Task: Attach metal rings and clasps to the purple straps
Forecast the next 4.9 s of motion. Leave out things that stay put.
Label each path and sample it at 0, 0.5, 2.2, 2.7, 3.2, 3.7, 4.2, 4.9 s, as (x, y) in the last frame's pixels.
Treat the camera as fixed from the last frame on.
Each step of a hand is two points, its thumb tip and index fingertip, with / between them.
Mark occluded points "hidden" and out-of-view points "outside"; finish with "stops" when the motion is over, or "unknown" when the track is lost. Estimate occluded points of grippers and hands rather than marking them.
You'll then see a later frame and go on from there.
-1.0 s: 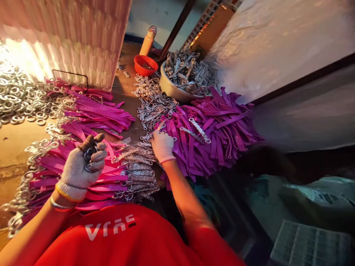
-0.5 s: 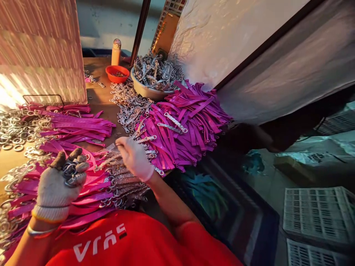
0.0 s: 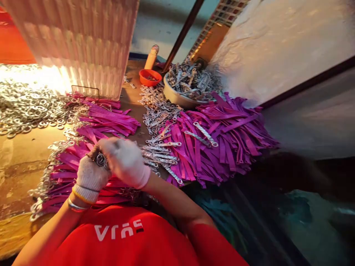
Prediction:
handful of metal rings: (100, 159) (80, 170) hidden hidden hidden hidden hidden (108, 160)
silver metal clasp: (103, 152) hidden (128, 153) (128, 151) (129, 149) (131, 143) (121, 151) (114, 157)
purple strap: hidden hidden hidden hidden hidden (120, 120) (110, 140) (97, 143)
left hand: (103, 148)/(107, 152) (82, 159)/(89, 153) unknown
right hand: (106, 148)/(100, 142) (110, 148)/(109, 149) (128, 154)/(129, 160) (128, 154)/(128, 157) (127, 152)/(129, 157) (133, 148)/(130, 143) (124, 154)/(120, 150) (119, 160)/(119, 156)

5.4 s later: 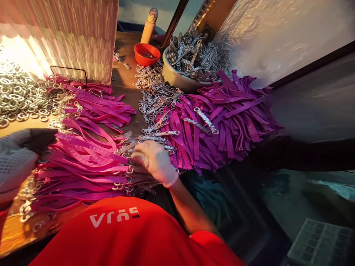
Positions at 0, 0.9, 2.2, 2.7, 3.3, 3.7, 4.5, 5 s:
handful of metal rings: hidden hidden hidden (104, 139) (98, 154) (94, 166) stops
silver metal clasp: hidden (105, 148) (140, 131) (123, 139) (115, 152) (110, 154) (109, 157) (110, 154)
purple strap: hidden hidden hidden (97, 123) (89, 137) (88, 142) (88, 141) (86, 141)
left hand: (52, 151)/(61, 135) (110, 147)/(111, 148) (124, 124)/(125, 125) (117, 131)/(116, 136) (109, 159)/(106, 163) (107, 162)/(104, 169) (101, 164)/(102, 170) (101, 164)/(105, 167)
right hand: (132, 152)/(135, 152) (110, 160)/(97, 156) (142, 130)/(134, 134) (127, 141)/(121, 136) (115, 154)/(114, 149) (110, 159)/(107, 146) (108, 162)/(104, 151) (106, 160)/(113, 157)

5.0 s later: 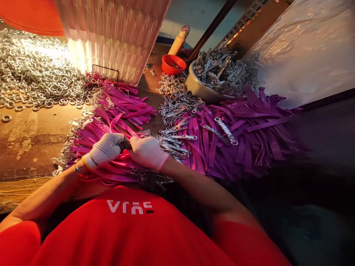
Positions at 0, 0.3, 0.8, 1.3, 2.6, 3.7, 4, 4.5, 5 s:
handful of metal rings: (121, 147) (120, 147) (119, 147) (117, 156) (116, 153) (110, 157) (113, 154) hidden hidden
silver metal clasp: (132, 142) (141, 144) hidden hidden hidden hidden hidden hidden hidden
silver metal clasp: hidden hidden hidden (165, 133) (131, 142) (125, 141) (126, 144) (130, 155) (149, 138)
right hand: (129, 146)/(134, 145) (133, 146)/(142, 144) (162, 135)/(159, 134) (163, 134)/(162, 131) (131, 141)/(132, 129) (125, 144)/(127, 134) (125, 147)/(123, 139) (130, 153)/(127, 147) (147, 142)/(147, 148)

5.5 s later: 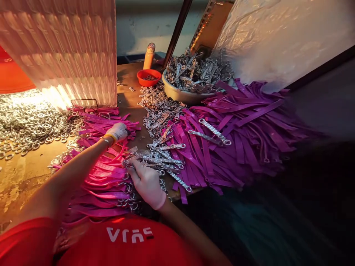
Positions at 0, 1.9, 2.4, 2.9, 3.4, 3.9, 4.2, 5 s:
handful of metal rings: hidden hidden (91, 179) (96, 194) (99, 197) (94, 200) hidden hidden
silver metal clasp: (130, 164) (131, 175) hidden hidden hidden hidden hidden hidden
purple strap: (108, 129) (95, 168) hidden hidden hidden hidden hidden hidden
silver metal clasp: hidden hidden (154, 148) (127, 165) (115, 177) (109, 182) (116, 180) (140, 151)
left hand: (135, 130)/(131, 132) (67, 166)/(72, 162) (95, 164)/(107, 165) (108, 176)/(106, 186) (111, 189)/(111, 191) (108, 184)/(106, 196) (110, 179)/(107, 193) (128, 141)/(126, 142)
right hand: (130, 168)/(129, 162) (122, 183)/(133, 177) (156, 147)/(154, 147) (129, 164)/(125, 158) (112, 180)/(110, 169) (110, 183)/(100, 176) (114, 180)/(115, 182) (140, 154)/(137, 150)

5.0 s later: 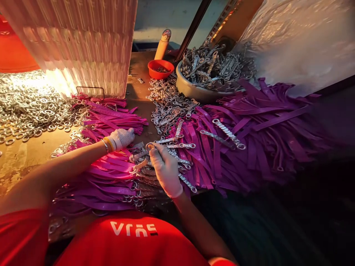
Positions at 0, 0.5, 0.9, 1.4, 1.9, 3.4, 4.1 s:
silver metal clasp: (150, 147) (131, 152) (125, 159) (132, 163) (137, 173) hidden hidden
purple strap: (108, 132) (108, 138) (113, 148) (112, 154) (102, 161) hidden hidden
silver metal clasp: hidden hidden hidden hidden hidden (122, 164) (137, 154)
left hand: (134, 135)/(131, 135) (125, 150)/(122, 159) (121, 175)/(120, 178) (122, 179)/(122, 185) unknown
right hand: (151, 150)/(146, 145) (133, 156)/(127, 149) (128, 165)/(123, 158) (128, 177)/(131, 171) (131, 176)/(139, 169) (121, 168)/(117, 163) (136, 157)/(135, 159)

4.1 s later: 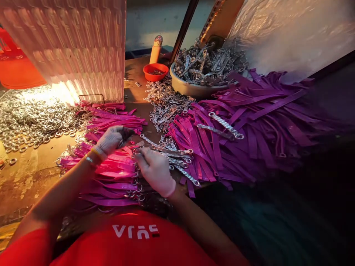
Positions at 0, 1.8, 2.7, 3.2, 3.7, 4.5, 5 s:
handful of metal rings: hidden hidden hidden hidden hidden (127, 143) (118, 162)
silver metal clasp: (136, 151) (132, 150) (131, 158) (131, 160) hidden hidden hidden
purple strap: (114, 129) (111, 139) (107, 147) (109, 149) (103, 160) hidden hidden
silver metal clasp: (151, 143) (151, 143) (151, 143) (151, 143) (146, 139) (139, 138) (137, 149)
left hand: (131, 136)/(134, 135) (119, 164)/(121, 165) (122, 160)/(119, 167) (119, 164)/(121, 166) (116, 142)/(121, 140) (126, 146)/(132, 146) (132, 154)/(128, 162)
right hand: (135, 153)/(135, 156) (135, 158)/(130, 153) (131, 163)/(129, 155) (128, 166)/(137, 162) (147, 141)/(147, 139) (138, 139)/(135, 132) (136, 150)/(129, 143)

